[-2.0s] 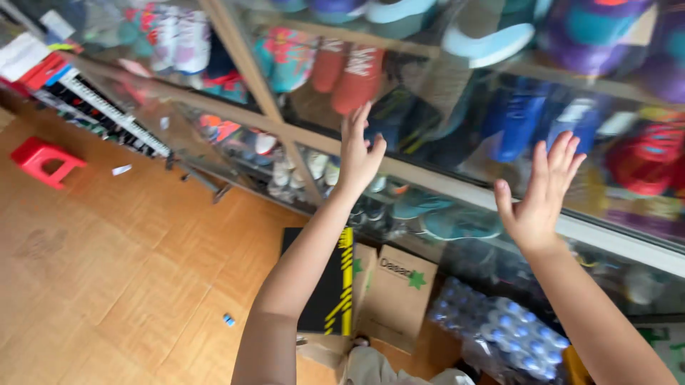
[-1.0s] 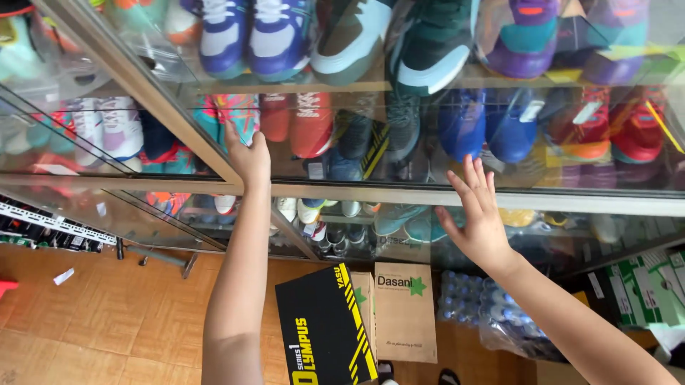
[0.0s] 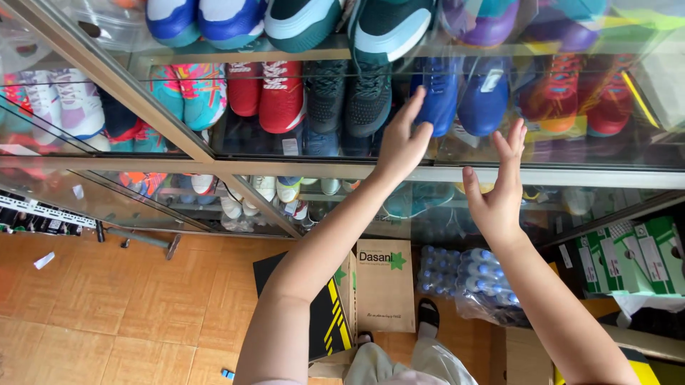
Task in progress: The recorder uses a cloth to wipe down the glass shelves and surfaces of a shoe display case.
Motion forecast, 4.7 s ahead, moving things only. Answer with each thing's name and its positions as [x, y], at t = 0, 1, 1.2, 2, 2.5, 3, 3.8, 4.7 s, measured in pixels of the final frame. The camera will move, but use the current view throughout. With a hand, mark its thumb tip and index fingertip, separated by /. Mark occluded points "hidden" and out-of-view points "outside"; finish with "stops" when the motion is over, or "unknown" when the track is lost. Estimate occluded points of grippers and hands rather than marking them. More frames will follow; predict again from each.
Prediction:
sliding glass door panel: [557, 70] [550, 92] stops
dark gray knit sneaker: [324, 94] [349, 105] [351, 105] [367, 106] [353, 86] stops
dark gray knit sneaker: [369, 98] [393, 108] [395, 107] [411, 105] [395, 87] stops
left hand: [425, 124]/[416, 87] [350, 131]/[330, 130] [356, 135]/[333, 130] [380, 138]/[346, 132] [305, 212]/[289, 201] [241, 280]/[235, 270] [98, 289]/[97, 280] [237, 184]/[242, 176]
right hand: [467, 168]/[498, 133] [393, 140]/[398, 139] [395, 135]/[397, 134] [411, 138]/[433, 136] [374, 198]/[387, 167] [336, 258]/[343, 233] [267, 247]/[284, 232] [287, 151]/[303, 145]

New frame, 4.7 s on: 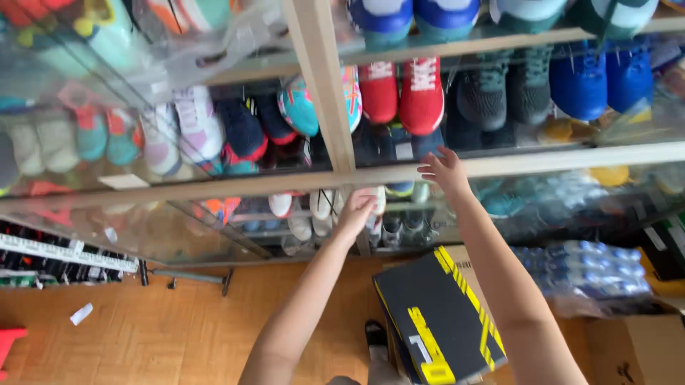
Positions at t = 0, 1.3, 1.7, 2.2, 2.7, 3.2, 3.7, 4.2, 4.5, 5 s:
red sneaker with white laces: [378, 91] [387, 98] [392, 87] [382, 90] outside stops
red sneaker with white laces: [422, 94] [430, 101] [432, 94] [428, 95] [427, 95] [35, 190] stops
left hand: [373, 201]/[370, 193] [387, 137]/[391, 145] [390, 132]/[397, 142] [396, 133]/[402, 146] [367, 206]/[372, 200] [216, 160]/[195, 141] [198, 102]/[152, 50] [194, 118]/[147, 62] [189, 115]/[145, 57] [152, 97]/[96, 47]
right hand: [432, 157]/[438, 150] [432, 129]/[447, 125] [436, 124]/[449, 122] [443, 124]/[457, 122] [450, 120]/[463, 122] [354, 155]/[375, 125] [161, 107]/[154, 41] [168, 82]/[140, 50] [158, 73]/[120, 41] [144, 65]/[95, 29]

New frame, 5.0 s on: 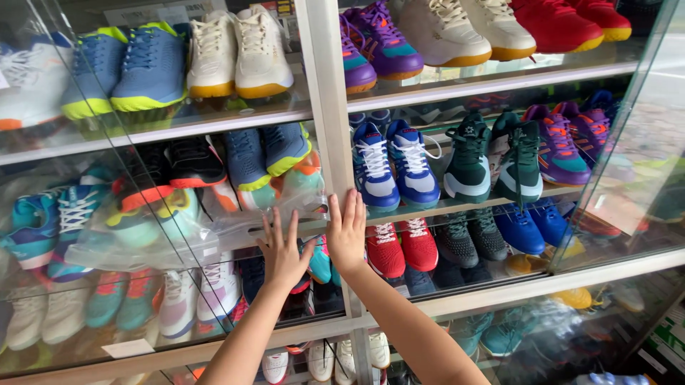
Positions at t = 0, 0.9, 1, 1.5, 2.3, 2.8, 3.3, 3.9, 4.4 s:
left hand: [318, 245]/[299, 213] [298, 177]/[291, 147] [276, 158]/[270, 126] [238, 176]/[268, 143] [213, 235]/[255, 191] unknown
right hand: [334, 219]/[335, 195] [311, 207]/[322, 174] [310, 203]/[325, 164] [362, 137]/[375, 87] [330, 182]/[321, 153] unknown

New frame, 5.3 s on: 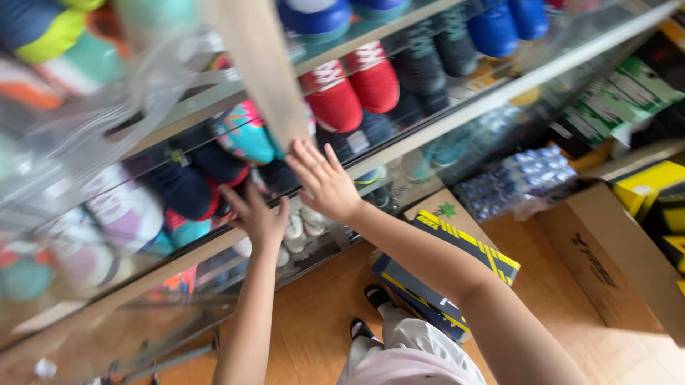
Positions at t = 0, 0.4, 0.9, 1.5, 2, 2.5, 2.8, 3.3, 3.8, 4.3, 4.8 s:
left hand: [288, 199]/[257, 182] [432, 205]/[434, 173] [488, 226]/[500, 193] [359, 210]/[348, 181] [459, 109]/[473, 59] [485, 55]/outside [471, 51]/outside [460, 35]/outside [460, 40]/outside [468, 40]/outside [467, 39]/outside
right hand: [307, 190]/[300, 153] [491, 207]/[561, 182] [581, 264]/[638, 257] [415, 183]/[439, 152] [512, 45]/outside [524, 27]/outside [508, 22]/outside [501, 7]/outside [498, 14]/outside outside outside

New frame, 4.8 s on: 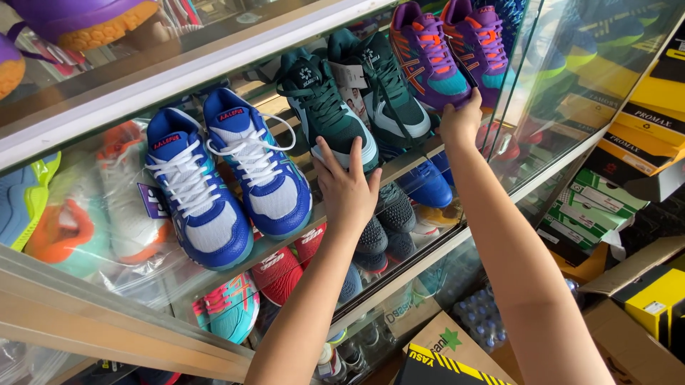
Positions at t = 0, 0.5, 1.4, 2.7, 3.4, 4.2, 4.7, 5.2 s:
dark green and pale blue sneaker: [327, 112] [320, 113] [328, 113] [307, 113] [310, 140] [310, 140] [310, 140] hidden
purple and teal sneaker with orange accents: [482, 48] [472, 47] [468, 51] [450, 40] hidden hidden hidden hidden
blue and white sneaker: [197, 190] [197, 190] [197, 190] [197, 190] [212, 192] [228, 196] [139, 311] [139, 311]
blue and white sneaker: [259, 164] [259, 164] [259, 164] [259, 164] [266, 159] [285, 158] [320, 148] [324, 153]
left hand: [378, 169]/[357, 136] [375, 174]/[353, 140] [377, 176]/[356, 141] [372, 214]/[340, 180] [285, 234]/[247, 210] [292, 214]/[257, 198] [363, 302]/[354, 290] [324, 330]/[312, 321]
right hand: [447, 104]/[477, 88] [480, 84]/[497, 98] [481, 82]/[495, 85] [349, 166]/[345, 137] [301, 223]/[287, 190] [313, 178]/[321, 142] [345, 161]/[344, 125] [355, 147]/[350, 114]

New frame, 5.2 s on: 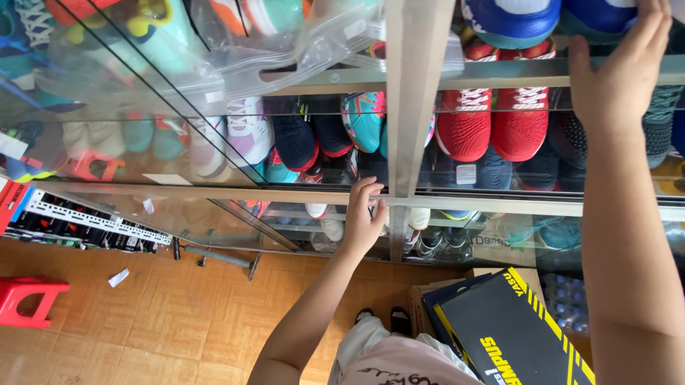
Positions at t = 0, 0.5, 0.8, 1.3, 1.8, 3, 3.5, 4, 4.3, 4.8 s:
dark gray knit sneaker: [567, 130] [567, 130] [567, 130] [430, 135] [433, 125] [459, 116] stops
red sneaker with white laces: [463, 120] [463, 120] [463, 120] [463, 120] [463, 120] [463, 120] [394, 125] [405, 123] [408, 117] [408, 117]
red sneaker with white laces: [520, 118] [520, 118] [520, 118] [520, 118] [520, 118] [520, 118] [442, 127] [457, 124] [465, 122] [465, 122]
blue and white sneaker: [605, 13] [371, 51] [371, 51] [371, 51] [371, 51] [371, 51] [371, 51] [371, 51] [371, 51] hidden
turquoise and pink patterned sneaker: [364, 120] [364, 120] [364, 120] [364, 120] [364, 120] [364, 120] [364, 120] [364, 120] [364, 120] [320, 115]
left hand: [384, 200]/[381, 186] [387, 217]/[390, 198] [386, 200]/[382, 169] [363, 220]/[379, 173] [362, 221]/[377, 175] [369, 210]/[359, 174] [391, 149]/[373, 133] [412, 150]/[389, 132] [396, 214]/[396, 188] [325, 136]/[328, 134]
right hand: [584, 57]/[637, 3] [511, 164]/[533, 163] [447, 156]/[467, 159] [478, 148]/[469, 155] [481, 144]/[472, 151] [475, 142]/[466, 148] [448, 148]/[455, 151] [470, 147]/[481, 154] [456, 170]/[468, 175] [363, 153]/[359, 157]

